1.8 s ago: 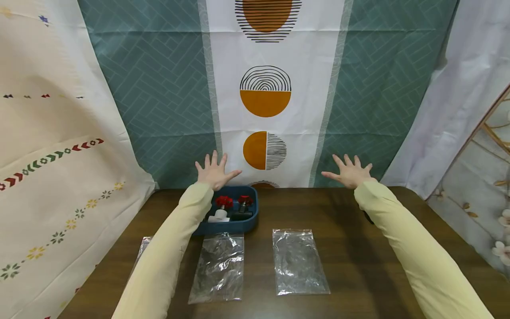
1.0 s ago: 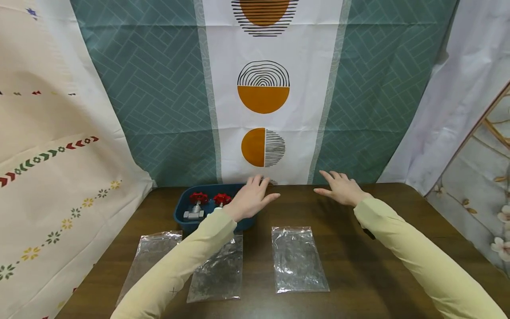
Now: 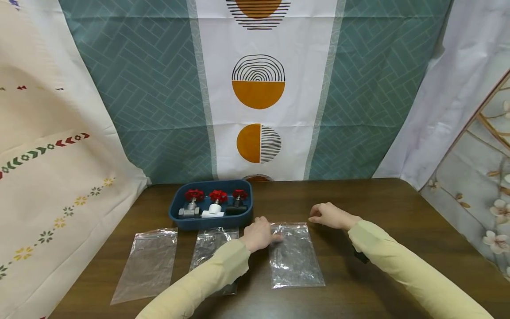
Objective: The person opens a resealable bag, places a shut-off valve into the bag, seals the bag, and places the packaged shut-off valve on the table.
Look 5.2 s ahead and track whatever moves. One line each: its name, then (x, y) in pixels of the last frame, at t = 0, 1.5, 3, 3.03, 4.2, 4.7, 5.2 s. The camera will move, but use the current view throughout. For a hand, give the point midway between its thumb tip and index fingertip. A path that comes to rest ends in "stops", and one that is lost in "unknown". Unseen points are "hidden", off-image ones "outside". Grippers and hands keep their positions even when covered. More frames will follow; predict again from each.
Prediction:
clear resealable plastic bag: (294, 254) (277, 235) (280, 215) (280, 214) (285, 194) (284, 194) (280, 202)
left hand: (271, 235) (276, 207) (280, 195) (279, 196) (285, 190) (286, 184) (283, 188)
right hand: (308, 219) (305, 213) (291, 198) (291, 198) (295, 182) (292, 182) (291, 179)

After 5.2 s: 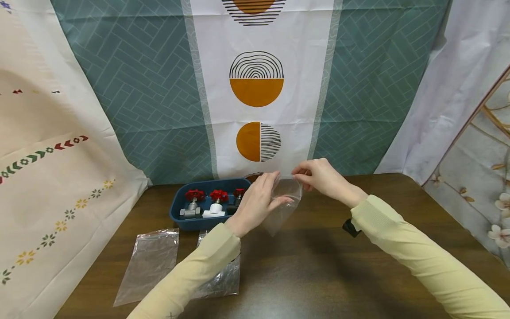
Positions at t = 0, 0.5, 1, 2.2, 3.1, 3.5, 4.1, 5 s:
clear resealable plastic bag: (280, 202) (274, 210) (269, 221) (268, 229) (235, 218) (231, 218) (227, 216) (225, 215)
left hand: (283, 188) (276, 186) (269, 189) (267, 206) (227, 195) (221, 194) (215, 191) (215, 190)
right hand: (290, 178) (292, 191) (293, 193) (284, 195) (259, 179) (241, 187) (228, 190) (238, 192)

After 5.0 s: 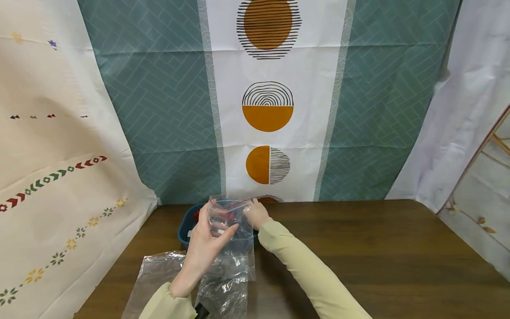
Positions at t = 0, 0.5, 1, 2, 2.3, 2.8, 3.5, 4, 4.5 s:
clear resealable plastic bag: (234, 239) (234, 240) (234, 242) (241, 241) (246, 242) (256, 244) (265, 245) (266, 243) (270, 245)
black shut-off valve with red handwheel: hidden hidden hidden (249, 205) (261, 194) (272, 188) (274, 183) (274, 190) (272, 206)
left hand: (225, 213) (224, 214) (223, 215) (233, 217) (239, 217) (249, 220) (259, 221) (260, 217) (265, 219)

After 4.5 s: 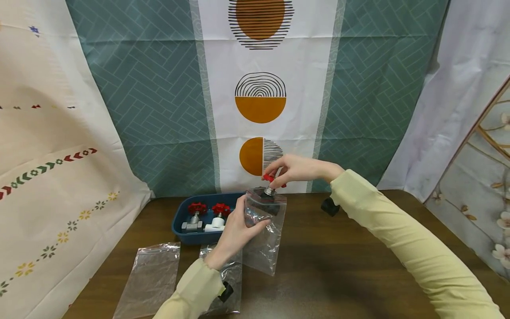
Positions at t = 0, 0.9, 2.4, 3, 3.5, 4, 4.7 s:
clear resealable plastic bag: (264, 233) (270, 232) (276, 224) (272, 216) (274, 211) (276, 210) (279, 211)
black shut-off valve with red handwheel: (266, 194) (273, 208) (274, 214) (272, 211) (274, 211) (274, 216) (278, 223)
left hand: (259, 208) (268, 210) (273, 209) (270, 205) (273, 202) stops
right hand: (265, 182) (267, 199) (270, 190) (284, 188) (282, 190) (286, 181) (292, 179)

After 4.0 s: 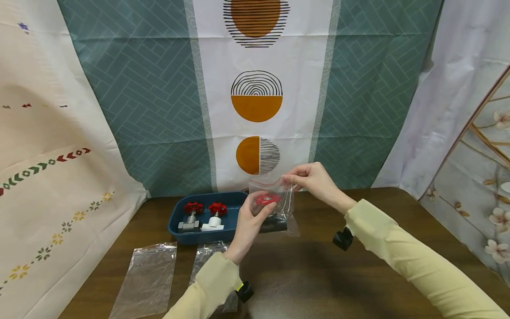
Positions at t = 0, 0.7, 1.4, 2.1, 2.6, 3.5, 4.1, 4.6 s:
black shut-off valve with red handwheel: (270, 215) (274, 223) stops
right hand: (282, 180) (288, 178) (292, 182) (295, 186) (295, 186) (296, 183) (290, 188) (291, 187)

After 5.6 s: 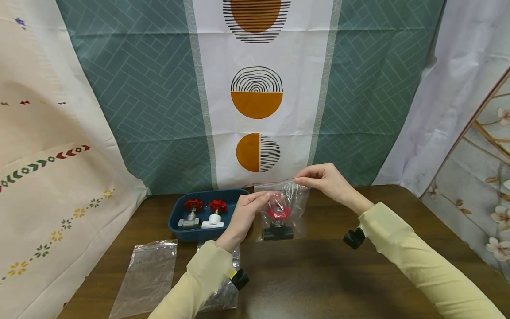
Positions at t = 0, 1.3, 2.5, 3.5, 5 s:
right hand: (294, 181) (290, 186) (286, 188) (291, 182) (286, 186)

